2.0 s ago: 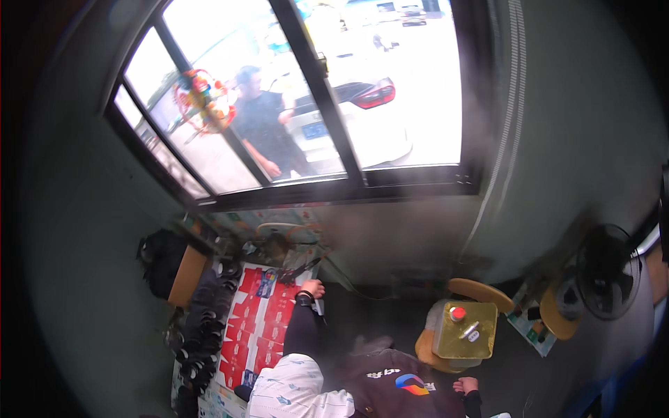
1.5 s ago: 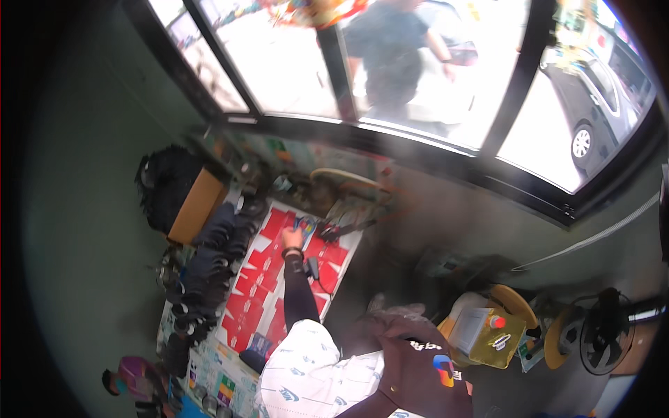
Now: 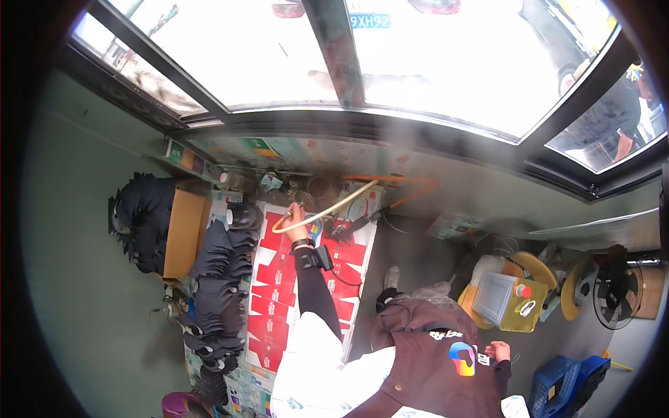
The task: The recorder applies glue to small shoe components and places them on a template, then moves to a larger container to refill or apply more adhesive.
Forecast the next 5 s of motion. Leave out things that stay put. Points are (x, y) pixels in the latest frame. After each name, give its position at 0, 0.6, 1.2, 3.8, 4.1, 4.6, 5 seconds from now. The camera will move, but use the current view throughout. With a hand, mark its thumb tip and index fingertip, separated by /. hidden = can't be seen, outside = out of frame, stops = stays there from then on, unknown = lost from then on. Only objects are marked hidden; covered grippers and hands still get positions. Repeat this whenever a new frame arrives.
beige hose with metal pot lid: (326, 211) (348, 259) (327, 268) stops
left hand: (293, 204)/(292, 202) (306, 222)/(304, 206) (314, 212)/(315, 210) (511, 291)/(502, 281) (511, 290)/(506, 278) (518, 283)/(509, 273) (517, 274)/(508, 274)
right hand: (494, 339)/(491, 340) (493, 342)/(491, 344) (490, 344)/(487, 344) (509, 341)/(505, 343) (509, 346)/(505, 349) (508, 345)/(505, 345) (513, 338)/(508, 338)

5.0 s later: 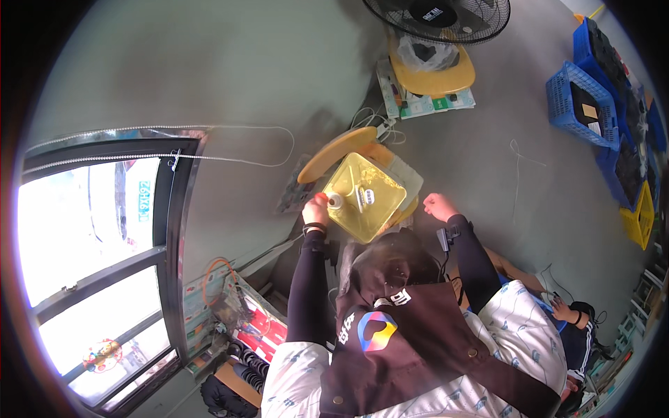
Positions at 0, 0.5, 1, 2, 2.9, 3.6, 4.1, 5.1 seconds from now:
square metal can with gold top: (364, 196) (358, 195) (367, 197) (219, 310) (210, 322) stops
red screw cap: (343, 195) (360, 192) (347, 204) (196, 349) (203, 348) (206, 347) stops
left hand: (322, 196)/(322, 201) (361, 189)/(364, 192) (335, 212)/(343, 208) (201, 343)/(199, 337) (204, 344)/(207, 341) (206, 342)/(209, 341) stops
right hand: (427, 202)/(427, 206) (423, 203)/(422, 205) (416, 200)/(412, 188) (263, 279)/(273, 270) (224, 320)/(224, 314) (212, 331)/(207, 332) stops

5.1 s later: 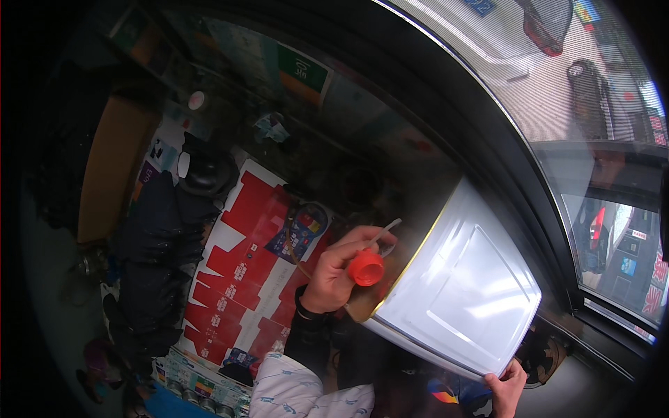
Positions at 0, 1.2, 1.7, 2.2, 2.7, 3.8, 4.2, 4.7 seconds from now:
square metal can with gold top: (443, 280) (441, 281) (440, 281) (447, 283) (439, 281) (487, 366) (476, 354) (477, 355)
red screw cap: (366, 269) (364, 267) (364, 266) (377, 279) (453, 339) (465, 345) (458, 334) (465, 315)
left hand: (371, 261)/(386, 255) (368, 265)/(384, 257) (369, 263)/(383, 257) (381, 277)/(389, 276) (459, 351)/(457, 334) (480, 356)/(477, 358) (472, 347)/(468, 344) (478, 331)/(474, 327)
right hand: (490, 373)/(495, 368) (486, 374)/(494, 371) (486, 373)/(494, 374) (486, 367)/(494, 368) (479, 348)/(480, 349) (447, 362)/(441, 362) (424, 382)/(419, 382) (426, 377)/(421, 377)

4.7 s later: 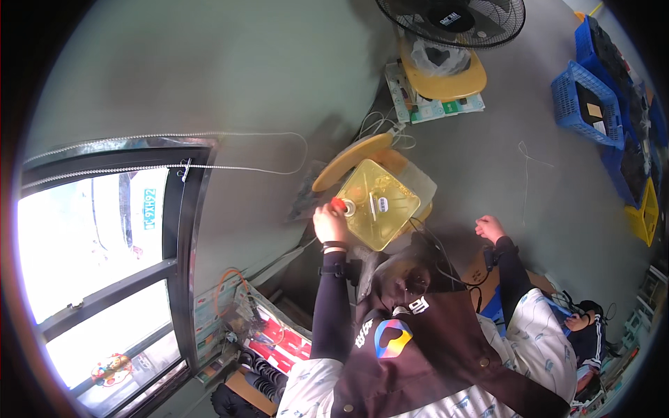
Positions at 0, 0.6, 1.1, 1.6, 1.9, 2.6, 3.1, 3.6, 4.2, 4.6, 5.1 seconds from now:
square metal can with gold top: (376, 204) (376, 204) (376, 204) (376, 204) (376, 204) (359, 204) (314, 271) (307, 290) hidden hidden hidden
red screw cap: (338, 205) (334, 211) (333, 212) (333, 214) (335, 211) (325, 213) (325, 213) (325, 213) hidden hidden hidden
beige hose with metal pot lid: (278, 341) (278, 341) (278, 341) (278, 341) (278, 341) (278, 341) (278, 341) (278, 341) (278, 341) (278, 341) (290, 323)
left hand: (336, 207)/(333, 213) (335, 212)/(329, 216) (336, 210)/(335, 218) (336, 212)/(333, 214) (334, 210)/(333, 211) (371, 201)/(357, 204) (310, 262)/(321, 269) (313, 276)/(316, 278) (311, 278)/(314, 282) (273, 326)/(279, 326) (254, 350)/(256, 353)
right hand: (474, 219)/(474, 222) (472, 226)/(472, 230) (467, 224)/(468, 228) (465, 227)/(465, 231) (468, 225)/(469, 229) (470, 225)/(470, 229) (473, 210)/(473, 212) (465, 208)/(469, 211) (375, 203)/(377, 201) (299, 233)/(301, 228) (281, 233)/(283, 225)

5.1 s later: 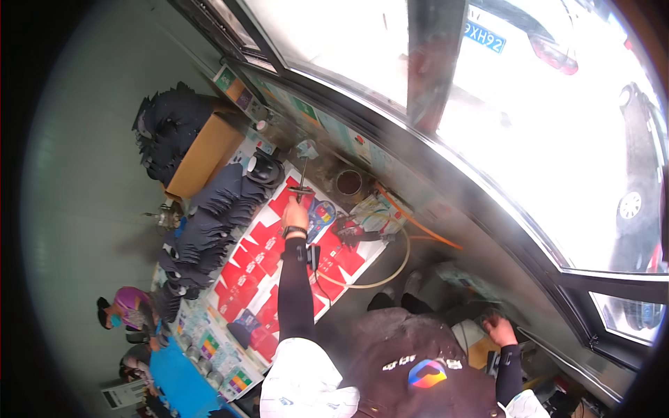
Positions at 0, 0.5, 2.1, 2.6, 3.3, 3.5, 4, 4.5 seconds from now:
beige hose with metal pot lid: (366, 286) (366, 276) (377, 211) stops
left hand: (308, 201)/(302, 201) (338, 191)/(328, 187) (350, 186)/(339, 180) outside (275, 417)/(250, 408) outside outside outside
right hand: (486, 324)/(489, 322) (467, 294)/(469, 292) (435, 273)/(437, 266) (349, 265)/(340, 247) outside outside (210, 357)/(191, 349) outside

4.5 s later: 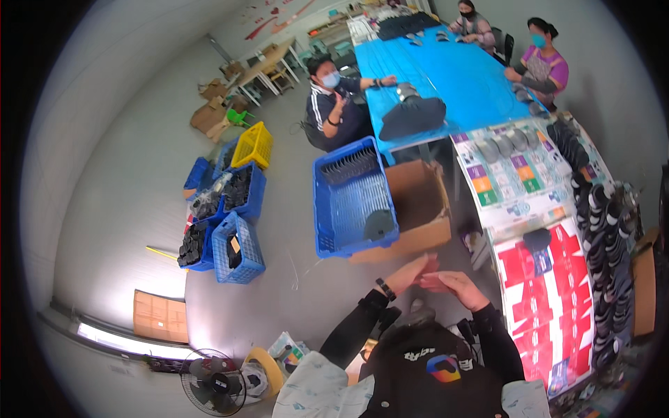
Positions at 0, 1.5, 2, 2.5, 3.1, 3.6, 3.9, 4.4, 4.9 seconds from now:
left hand: (424, 257)/(436, 258) (374, 251)/(373, 254) (380, 253)/(380, 259) (359, 198)/(354, 205) (360, 173)/(367, 184) (356, 196)/(367, 205) (368, 240)/(370, 249) (383, 271)/(380, 274) (379, 206)/(389, 202)
right hand: (442, 276)/(428, 278) (474, 269)/(475, 272) (479, 265)/(480, 268) (482, 262)/(482, 267) (452, 233)/(455, 233) (419, 191)/(332, 247) (413, 235)/(393, 266) (464, 383)/(460, 386) (492, 352)/(486, 342)

